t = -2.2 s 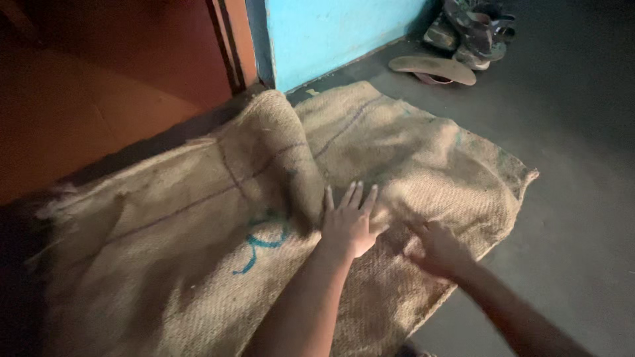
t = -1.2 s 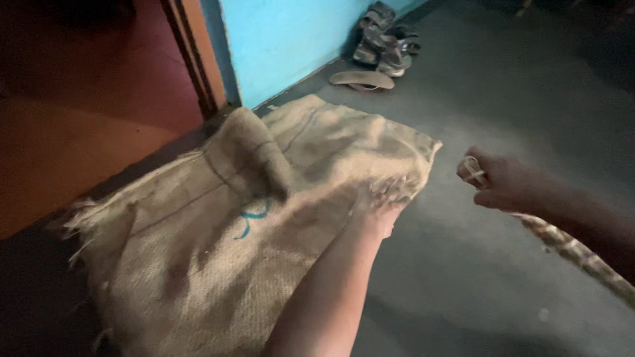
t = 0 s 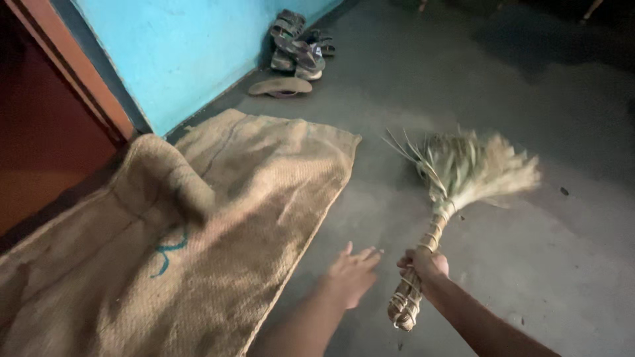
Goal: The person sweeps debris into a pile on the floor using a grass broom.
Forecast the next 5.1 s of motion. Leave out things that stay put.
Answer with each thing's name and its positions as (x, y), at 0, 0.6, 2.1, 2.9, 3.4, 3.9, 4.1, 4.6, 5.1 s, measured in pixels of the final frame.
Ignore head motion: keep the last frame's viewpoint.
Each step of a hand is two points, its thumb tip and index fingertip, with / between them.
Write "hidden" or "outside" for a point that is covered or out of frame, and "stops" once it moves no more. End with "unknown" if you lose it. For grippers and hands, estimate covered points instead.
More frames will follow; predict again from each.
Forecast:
grass hand broom: (446, 205) (374, 193) (415, 148) (509, 152) (401, 149) (634, 234) outside (488, 161) (508, 207)
left hand: (349, 295)/(368, 281) (324, 299)/(353, 276) (392, 218)/(406, 208) (416, 202)/(417, 194) (419, 227)/(420, 222) (467, 231)/(468, 227) (484, 233)/(486, 233) (413, 230)/(416, 228) (422, 227)/(427, 224)
right hand: (411, 251)/(408, 257) (407, 249)/(416, 260) (422, 212)/(426, 223) (436, 208)/(439, 210) (437, 211)/(440, 228) (597, 285)/(587, 300) outside (462, 247)/(463, 253) (513, 284)/(512, 293)

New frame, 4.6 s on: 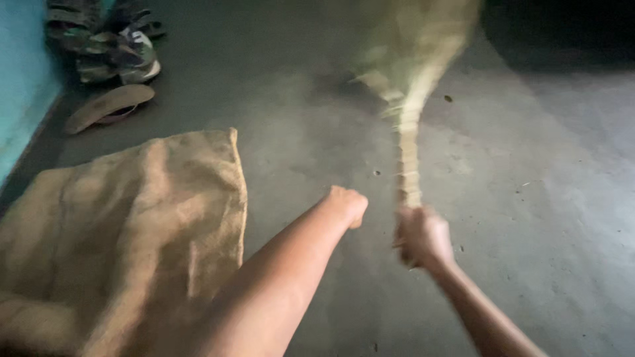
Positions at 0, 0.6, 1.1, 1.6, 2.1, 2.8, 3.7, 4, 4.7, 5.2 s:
grass hand broom: (409, 114) (444, 160) (565, 145) (280, 122) (548, 154) (355, 110) (542, 94) (619, 165) (279, 142) (347, 131)
left hand: (352, 218)/(356, 212) (361, 211)/(366, 205) (387, 216)/(390, 210) (327, 228)/(331, 221) (363, 204)/(375, 204) (347, 196)/(357, 193) (393, 158)/(394, 142) (416, 161)/(419, 150) (325, 195)/(316, 206) (391, 199)/(379, 199)
right hand: (407, 223)/(410, 229) (467, 249)/(469, 255) (523, 221)/(519, 236) (348, 180)/(354, 177) (545, 225)/(547, 233) (384, 204)/(392, 196) (520, 152)/(531, 157) (569, 220)/(570, 228) (323, 230)/(326, 226) (402, 218)/(401, 228)

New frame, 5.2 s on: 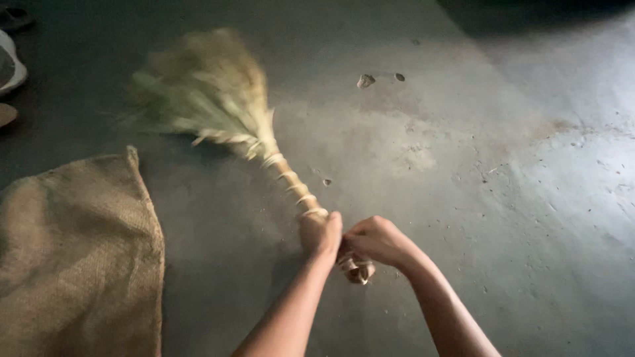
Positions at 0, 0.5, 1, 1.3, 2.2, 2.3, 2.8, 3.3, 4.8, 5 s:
grass hand broom: (263, 147) (415, 133) (318, 187) (468, 215) (317, 220) (292, 230) (517, 286) (488, 245) (349, 237) (435, 210)
left hand: (332, 217)/(319, 217) (373, 199)/(365, 193) (367, 257)/(356, 246) (351, 237)/(351, 234) (301, 236)/(308, 227) (264, 241)/(270, 235) (374, 257)/(389, 253) (393, 267)/(404, 261) (338, 279)/(337, 276) (377, 264)/(383, 262)
right hand: (346, 241)/(348, 250) (395, 176)/(388, 188) (344, 206)/(356, 230) (478, 276)/(477, 265) (330, 247)/(337, 278) (315, 251)/(329, 281) (518, 313)/(511, 342) (494, 292)/(479, 305) (370, 280)/(382, 277) (444, 249)/(446, 253)

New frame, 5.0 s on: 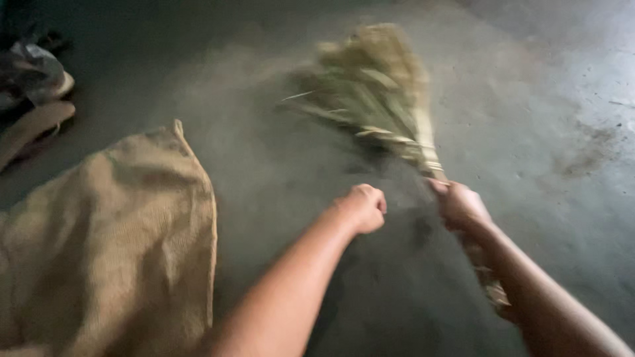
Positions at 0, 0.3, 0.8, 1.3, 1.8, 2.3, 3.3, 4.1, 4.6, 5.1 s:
grass hand broom: (425, 159) (560, 182) (408, 141) (329, 168) (320, 101) (542, 93) (336, 93) (427, 99) (495, 103) (388, 147)
left hand: (373, 215)/(380, 213) (395, 204)/(402, 204) (423, 193)/(417, 199) (396, 209)/(373, 219) (371, 154)/(351, 156) (413, 150)/(395, 145) (382, 163)/(373, 176) (402, 169)/(393, 180) (415, 187)/(403, 192) (395, 226)/(376, 216)
right hand: (438, 194)/(442, 198) (545, 203)/(553, 226) (429, 192)/(435, 192) (412, 240)/(415, 234) (386, 168)/(372, 143) (542, 191)/(553, 176) (396, 149)/(385, 128) unknown

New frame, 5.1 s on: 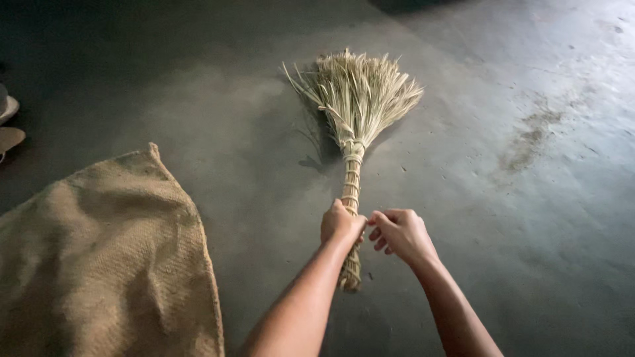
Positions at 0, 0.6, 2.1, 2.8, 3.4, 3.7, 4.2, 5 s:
grass hand broom: (353, 149) (449, 180) (343, 178) (363, 126) (461, 98) (400, 65) (353, 82) (334, 134)
left hand: (364, 217)/(348, 211) (413, 236)/(396, 232) (308, 216)/(305, 211) (256, 217)/(252, 206) (379, 142)/(377, 126) (364, 130)/(367, 113) (326, 147)/(336, 133) (271, 156)/(279, 151)
right hand: (376, 214)/(371, 224) (417, 201)/(405, 210) (342, 241)/(351, 226) (381, 154)/(400, 154) (454, 119)/(460, 141) (403, 111)/(416, 122) (375, 143)/(387, 142) (340, 170)/(348, 176)

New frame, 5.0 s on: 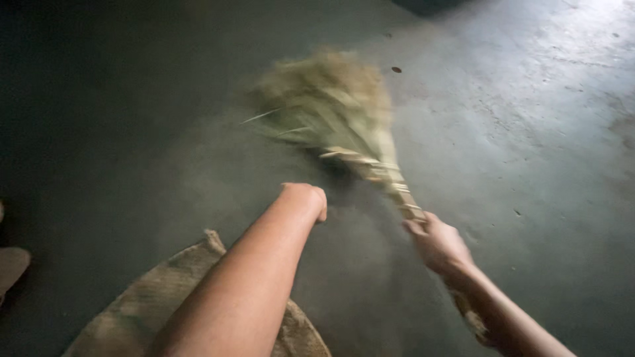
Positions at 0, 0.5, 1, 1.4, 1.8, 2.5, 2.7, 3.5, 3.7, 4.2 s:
grass hand broom: (390, 178) (509, 158) (206, 169) (191, 158) (392, 152) (268, 148) (223, 196) (254, 141) (314, 109) (437, 100)
left hand: (316, 215)/(321, 204) (303, 203)/(309, 194) (226, 179)/(247, 184) (162, 214)/(170, 215) (296, 167)/(295, 172) (278, 207)/(256, 196) (280, 196)/(262, 203) (289, 190)/(263, 167) (291, 190)/(269, 169) (303, 201)/(294, 185)
right hand: (410, 223)/(414, 225) (508, 205)/(512, 226) (240, 214)/(252, 221) (242, 172)/(255, 160) (410, 192)/(423, 189) (293, 206)/(304, 206) (295, 229)/(301, 213) (328, 178)/(332, 166) (356, 163)/(366, 158) (419, 150)/(426, 163)

